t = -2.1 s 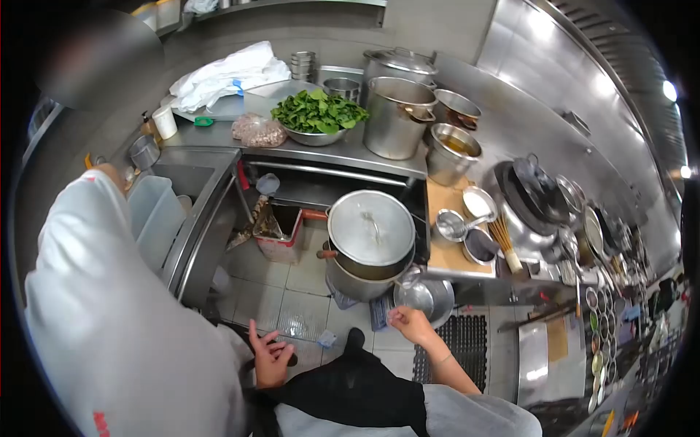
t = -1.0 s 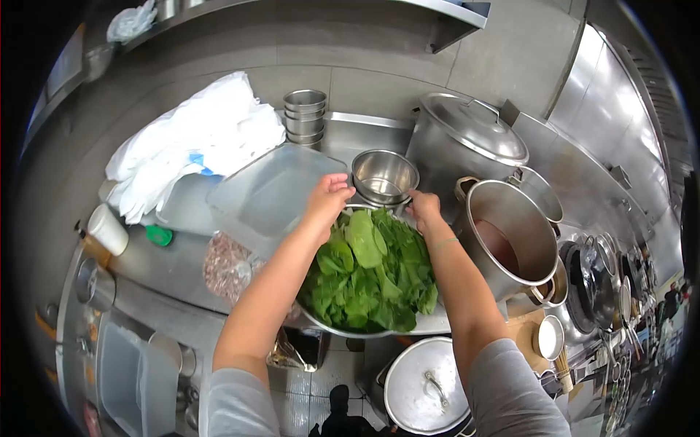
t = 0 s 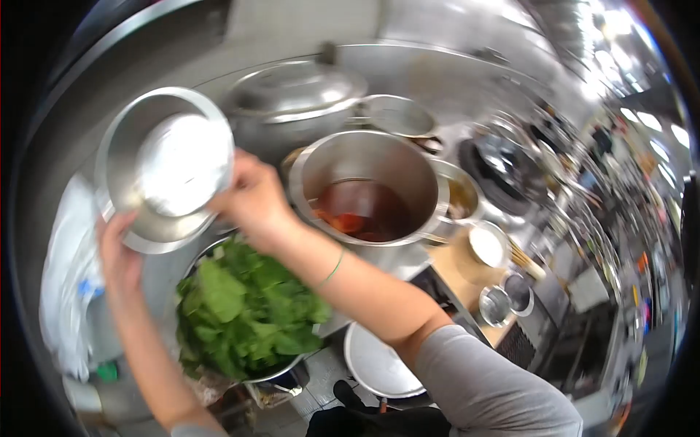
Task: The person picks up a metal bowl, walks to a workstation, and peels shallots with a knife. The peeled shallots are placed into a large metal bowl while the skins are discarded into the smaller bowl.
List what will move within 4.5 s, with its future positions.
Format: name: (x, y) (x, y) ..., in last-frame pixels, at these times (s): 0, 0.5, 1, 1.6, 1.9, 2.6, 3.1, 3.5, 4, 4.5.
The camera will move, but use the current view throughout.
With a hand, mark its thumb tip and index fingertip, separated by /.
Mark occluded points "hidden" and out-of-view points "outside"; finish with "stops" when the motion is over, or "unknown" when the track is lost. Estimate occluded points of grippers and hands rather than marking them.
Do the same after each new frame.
small steel bowl: (165, 169) (564, 368) (607, 414) (619, 420) hidden hidden hidden hidden hidden hidden
left hand: (127, 215)/(124, 199) (542, 394)/(543, 386) (601, 415)/(611, 401) (617, 413)/(618, 414) unknown
right hand: (208, 202)/(212, 184) (574, 389)/(574, 379) (598, 434)/(598, 436) outside outside unknown

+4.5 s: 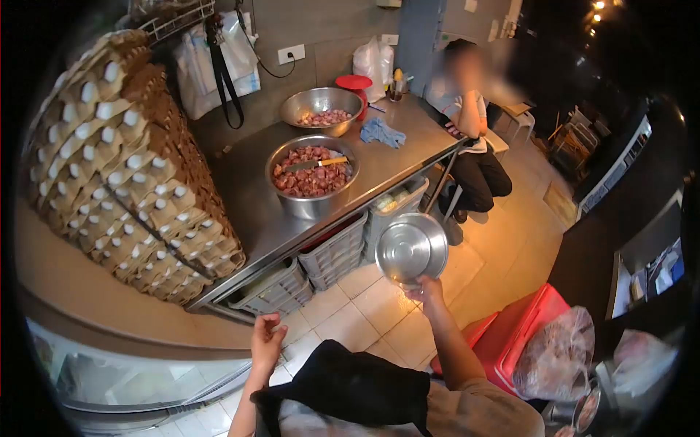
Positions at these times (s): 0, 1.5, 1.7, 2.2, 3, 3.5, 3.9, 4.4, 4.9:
small steel bowl: (411, 250) (369, 143) stops
yellow-handled paring knife: (317, 164) (324, 128) (337, 113) (380, 114) (376, 114) (375, 105) (380, 101) (381, 114) (380, 116)
shallot: hidden (314, 162) (321, 149) (370, 126) stops
left hand: (286, 329)/(277, 319) (310, 162)/(307, 160) (318, 149)/(316, 147) (367, 126)/(365, 124) (376, 127)/(372, 125) (370, 122)/(365, 122) (375, 122)/(370, 121) (369, 124)/(364, 122) (372, 128)/(367, 125)
right hand: (419, 276)/(415, 274) (330, 140)/(327, 139) (345, 128)/(344, 125) (388, 125)/(376, 121) (384, 121)/(379, 121) (382, 112)/(382, 115) (386, 112)/(384, 115) (391, 121)/(379, 118) (390, 121)/(377, 117)

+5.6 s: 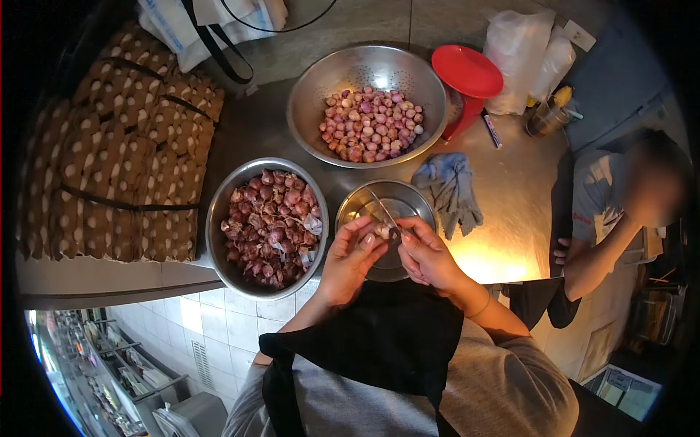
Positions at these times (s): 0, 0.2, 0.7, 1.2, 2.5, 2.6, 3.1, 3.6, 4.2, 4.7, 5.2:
yellow-handled paring knife: (392, 221) (385, 225) (401, 223) (380, 245) (389, 241) (387, 240) (398, 237) (380, 242) (386, 243) (388, 236) (386, 235)
shallot: (381, 231) (375, 232) (380, 241) (371, 242) (374, 242) (373, 241) (371, 236) (365, 242) (371, 238) stops
left hand: (370, 241)/(366, 216) (370, 241)/(372, 222) (373, 243)/(381, 226) (358, 235)/(371, 232) (372, 246)/(373, 232) (376, 248)/(373, 232) (374, 243)/(367, 223) (377, 247)/(367, 229) (375, 246)/(367, 227) (380, 247)/(372, 231) (381, 246)/(373, 229)
right hand: (406, 235)/(389, 228) (402, 240)/(386, 235) (415, 234)/(403, 210) (398, 260)/(382, 232) (404, 257)/(390, 236) (401, 256)/(387, 236) (406, 253)/(392, 232) (394, 261)/(389, 232) (399, 259)/(384, 236) (401, 254)/(388, 237) (400, 251)/(387, 235)

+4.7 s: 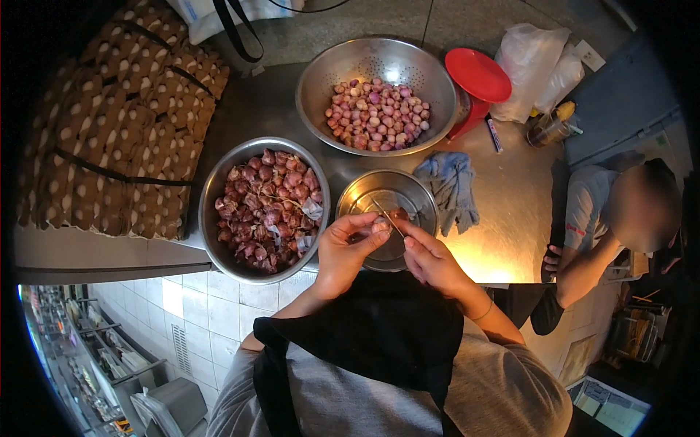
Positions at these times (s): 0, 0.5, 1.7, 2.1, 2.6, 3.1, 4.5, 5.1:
yellow-handled paring knife: (394, 225) (391, 223) (407, 211) (399, 219) (404, 209) (379, 226) (390, 226) (390, 224)
left hand: (385, 235)/(377, 218) (385, 234)/(378, 216) (369, 228)/(375, 209) (370, 229)/(378, 209) (373, 228)/(378, 206) (367, 225)/(373, 207) stops
right hand: (406, 243)/(392, 226) (406, 240)/(391, 223) (419, 225)/(409, 203) (413, 234)/(393, 221) (416, 226)/(404, 206) (394, 247)/(389, 211) (399, 243)/(392, 213) (407, 242)/(392, 219)

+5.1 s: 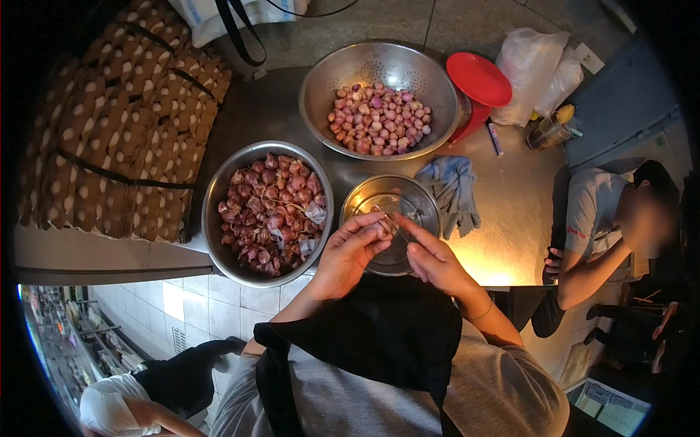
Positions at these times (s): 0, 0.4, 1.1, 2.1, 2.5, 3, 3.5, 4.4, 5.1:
yellow-handled paring knife: (394, 227) (406, 218) (379, 234) (390, 227) (412, 206) (400, 210) (398, 215) (401, 210) (389, 221)
shallot: (384, 228) (381, 225) (367, 232) (377, 230) hidden hidden hidden hidden hidden
left hand: (370, 230)/(378, 215) (373, 230)/(376, 209) (377, 243)/(365, 220) (380, 241)/(368, 221) (370, 158)/(365, 131) (278, 205)/(275, 193) (294, 209)/(282, 188) (293, 189)/(291, 167) (371, 219)/(377, 205)
right hand: (410, 245)/(395, 223) (417, 236)/(407, 213) (400, 256)/(393, 225) (406, 249)/(395, 221) (422, 231)/(410, 209) (409, 233)/(403, 203) (410, 239)/(400, 215) (412, 232)/(408, 207) (404, 241)/(396, 211)

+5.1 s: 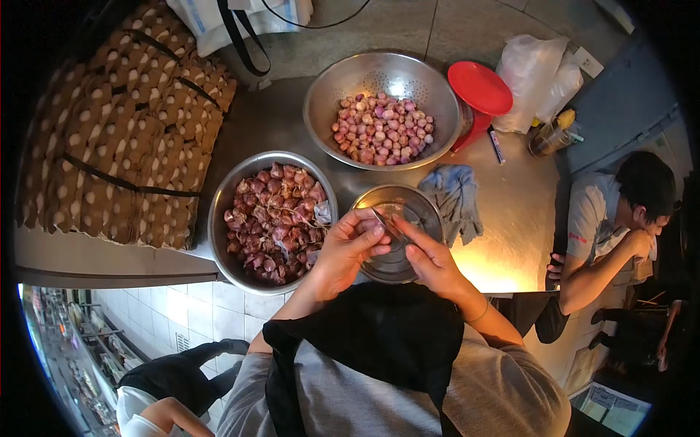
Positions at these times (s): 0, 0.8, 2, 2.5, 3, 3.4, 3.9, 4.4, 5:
yellow-handled paring knife: (393, 231) (391, 229) (420, 211) (395, 228) (408, 217) (424, 211) (407, 225) (417, 216) (396, 234)
shallot: (370, 228) (384, 242) (387, 223) (382, 231) (394, 224) (390, 233) stops
left hand: (374, 228)/(381, 214) (386, 238)/(388, 229) (378, 223)/(385, 211) (388, 238)/(382, 224) (385, 231)/(381, 214) (389, 236)/(388, 218) (385, 233)/(384, 219) (389, 233)/(389, 217) (390, 236)/(393, 223)
right hand: (407, 250)/(399, 220) (407, 252)/(401, 235) (431, 234)/(422, 209) (408, 249)/(405, 220) (424, 237)/(406, 224) (434, 227)/(421, 213) (421, 241)/(406, 223) (428, 236)/(414, 218) (413, 256)/(404, 227)

